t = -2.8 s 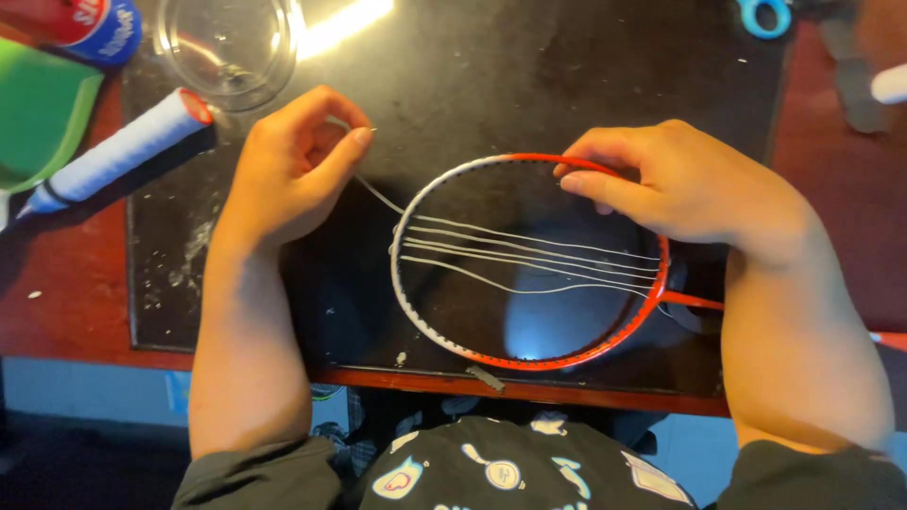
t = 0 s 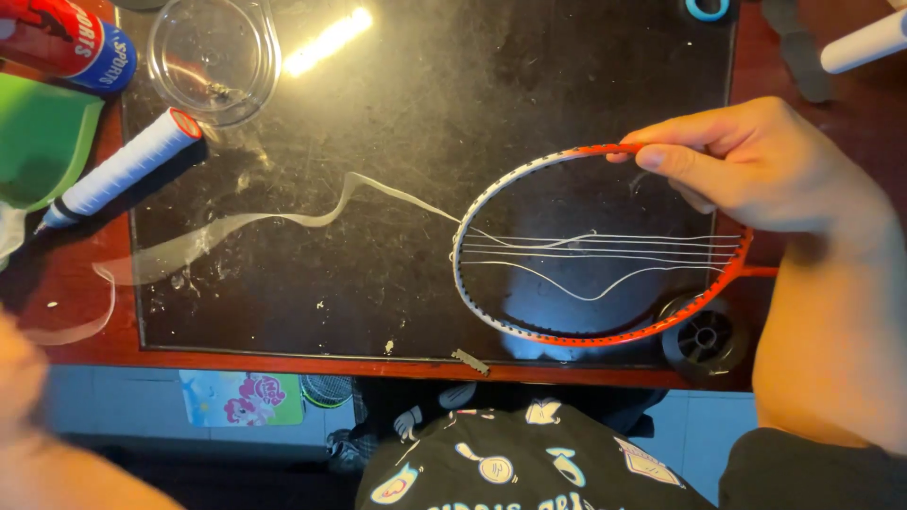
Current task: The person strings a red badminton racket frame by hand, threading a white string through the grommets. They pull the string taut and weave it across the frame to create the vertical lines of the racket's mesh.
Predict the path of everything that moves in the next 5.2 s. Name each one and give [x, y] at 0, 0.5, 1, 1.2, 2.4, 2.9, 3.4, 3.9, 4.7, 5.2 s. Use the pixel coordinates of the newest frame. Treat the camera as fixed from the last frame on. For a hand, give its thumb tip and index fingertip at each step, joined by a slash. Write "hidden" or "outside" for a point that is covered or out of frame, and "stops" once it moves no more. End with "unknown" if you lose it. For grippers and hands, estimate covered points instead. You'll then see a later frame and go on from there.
red and white badminton racket: [601, 245] [597, 234] [592, 230] [593, 232] [588, 228] [580, 230] [586, 229] [585, 229] [520, 211] [499, 212]
white racket string: [475, 234] [546, 226] [534, 217] [528, 222] [531, 219] [529, 227] [483, 217] [517, 213] [496, 207] [449, 196]
left hand: [117, 275]/[126, 286] [450, 196]/[450, 182] [448, 198]/[450, 183] [445, 199]/[447, 184] [451, 198]/[474, 155] [459, 193]/[481, 173] [461, 197]/[480, 169] [461, 217]/[476, 170] [404, 185]/[413, 139] [613, 220]/[626, 197]
right hand: [652, 164]/[623, 161] [644, 148]/[629, 129] [643, 143]/[635, 122] [643, 145]/[636, 123] [639, 135]/[633, 111] [618, 131]/[630, 89] [478, 217]/[478, 192] [542, 199]/[559, 193] [670, 220]/[675, 217] [647, 216]/[650, 210]

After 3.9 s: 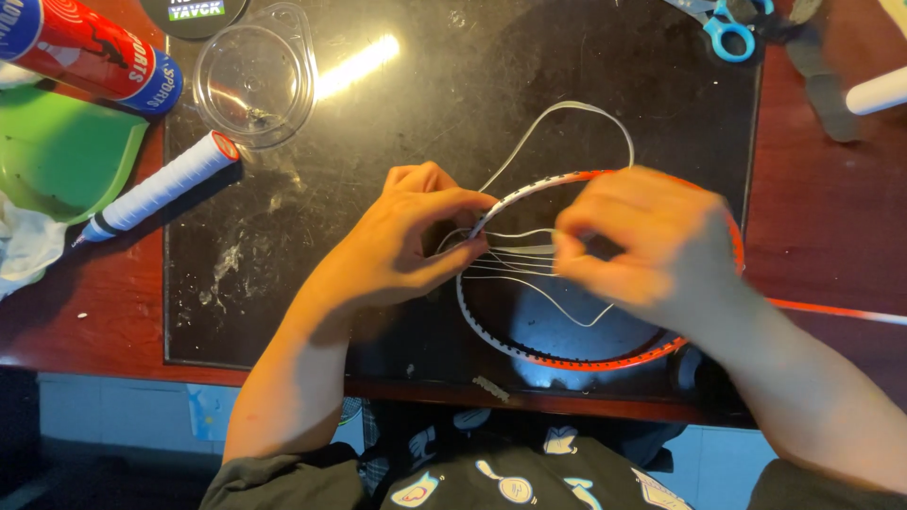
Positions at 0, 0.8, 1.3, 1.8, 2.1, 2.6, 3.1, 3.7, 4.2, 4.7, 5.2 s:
red and white badminton racket: [601, 269] [536, 248] [514, 247] stops
white racket string: [536, 252] [511, 241] [467, 231] [472, 229] [471, 231] [468, 233] [466, 233] [509, 238] [542, 246] [523, 249] [534, 247]
left hand: [480, 253]/[496, 209] [426, 220]/[437, 178] [626, 260]/[639, 239] [633, 248]/[628, 241] [631, 245]/[618, 245] [630, 249]/[613, 246] [636, 245]/[629, 237] [499, 147]/[495, 138] [432, 169]/[426, 160] [424, 170]/[410, 174] [424, 167]/[416, 165]
right hand: [560, 240]/[577, 235] [680, 260]/[685, 259] [658, 256]/[662, 250] [664, 253]/[671, 229] [662, 253]/[667, 231] [661, 251]/[669, 235] [663, 248]/[659, 220] [679, 238]/[662, 227] [863, 226]/[861, 231] [706, 246]/[699, 233] [815, 215]/[784, 232]

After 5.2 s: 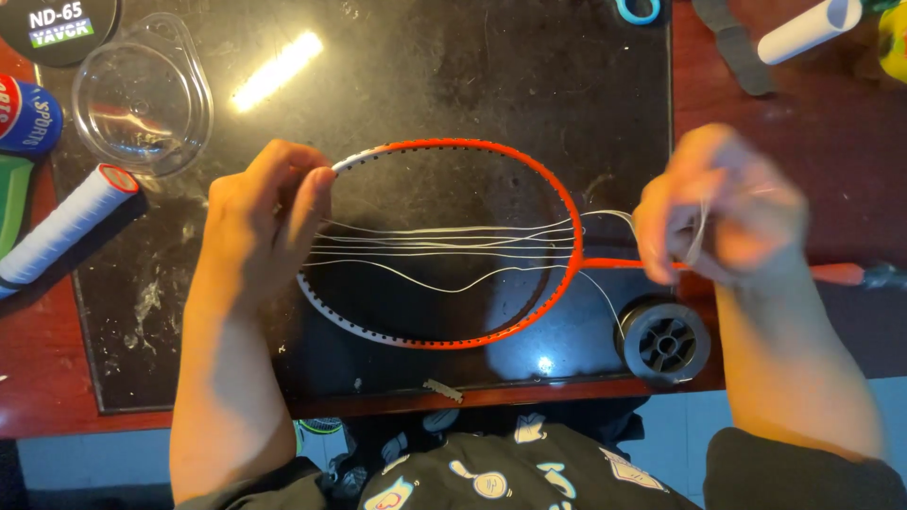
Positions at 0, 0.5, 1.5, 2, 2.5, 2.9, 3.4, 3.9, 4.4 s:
red and white badminton racket: [438, 242] [437, 244] [429, 268] [433, 275] [427, 257] stops
white racket string: [461, 238] [464, 242] [472, 248] [500, 246] [461, 251] [446, 248] [445, 251] stops
left hand: [325, 171]/[318, 171] [329, 171]/[320, 175] [322, 189]/[329, 200] [330, 201]/[329, 207] [320, 186]/[319, 193] [315, 180]/[314, 187] [314, 187]/[312, 191] stops
right hand: [720, 168]/[696, 189] [658, 187]/[653, 189] [622, 211]/[641, 189] [666, 216]/[718, 231] [656, 257]/[662, 217] [583, 316]/[595, 294] [599, 309]/[612, 293] [573, 280]/[578, 261] [554, 260]/[556, 246]

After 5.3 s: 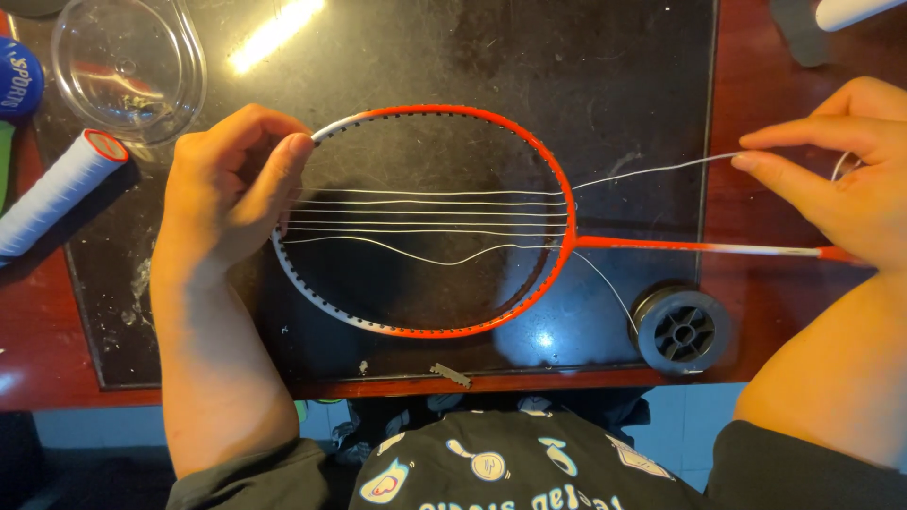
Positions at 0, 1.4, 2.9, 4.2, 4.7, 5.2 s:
red and white badminton racket: [425, 221] [441, 241] [439, 246] stops
white racket string: [453, 217] [481, 221] [520, 239] [521, 233] stops
left hand: [304, 144]/[302, 148] [349, 158]/[334, 150] [542, 209]/[535, 194] [527, 215]/[518, 195] [527, 215]/[519, 195] [530, 213]/[529, 195]
right hand: [747, 167]/[758, 142] [643, 191]/[656, 196] [561, 202]/[542, 170] [607, 195]/[602, 183] [606, 193]/[604, 178] [579, 198]/[575, 183]

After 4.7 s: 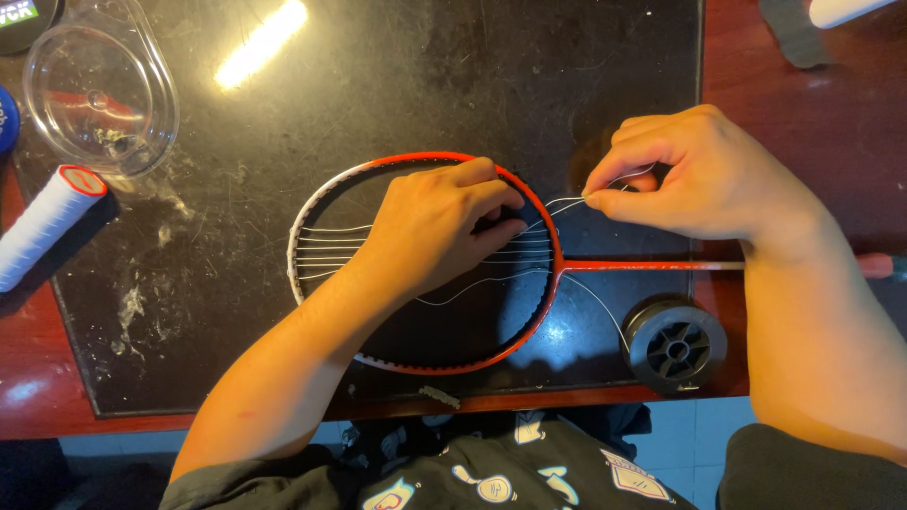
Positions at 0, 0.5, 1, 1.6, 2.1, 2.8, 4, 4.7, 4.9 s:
white racket string: [513, 248] [518, 245] [460, 237] [388, 256] [362, 267] [353, 268] [354, 265] stops
left hand: [518, 229]/[510, 209] [521, 227]/[519, 210] [388, 197]/[384, 180] [302, 204]/[300, 191] [288, 227]/[291, 208] [282, 244]/[299, 218] [282, 238]/[296, 214] [138, 137]/[160, 145] [228, 161]/[239, 161]
right hand: [598, 206]/[595, 190] [570, 211]/[566, 196] [580, 207]/[564, 185] [331, 220]/[307, 188] [329, 230]/[347, 223] [321, 231]/[351, 233] [311, 232]/[326, 225] [333, 240]/[337, 226] [335, 244]/[339, 229]

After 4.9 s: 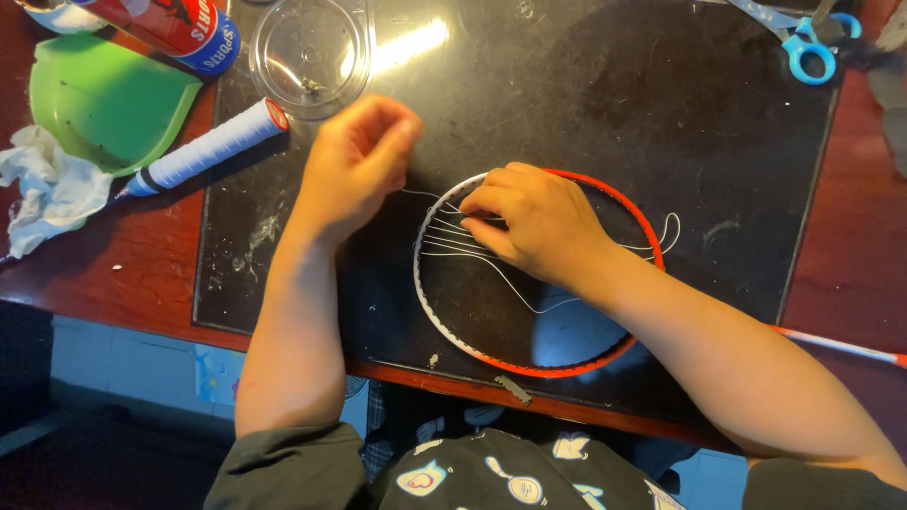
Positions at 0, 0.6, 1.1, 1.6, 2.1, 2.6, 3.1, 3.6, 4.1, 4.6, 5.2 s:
red and white badminton racket: [541, 272] [537, 273] [540, 275] [539, 276] [538, 276] [537, 275] [541, 278] [542, 277] [553, 261] [562, 249] [576, 236]
white racket string: [475, 244] [492, 246] [500, 249] [499, 250] [498, 250] [497, 249] [486, 255] [546, 251] [562, 240] [565, 234] [596, 216]
left hand: [410, 131]/[413, 135] [432, 183]/[441, 169] [432, 185]/[434, 179] [430, 189]/[433, 182] [431, 195]/[438, 186] [442, 191]/[454, 162] [446, 210]/[464, 161] [453, 206]/[467, 176] [461, 191]/[461, 174] [469, 187]/[466, 169] [476, 165]/[478, 149]
right hand: [467, 226]/[474, 214] [479, 192]/[478, 174] [481, 183]/[482, 177] [482, 186]/[481, 181] [481, 187]/[480, 181] [481, 187]/[483, 183] [464, 215]/[473, 204] [584, 214]/[596, 211] [694, 203]/[691, 206] [699, 234]/[699, 229] [769, 198]/[790, 185]

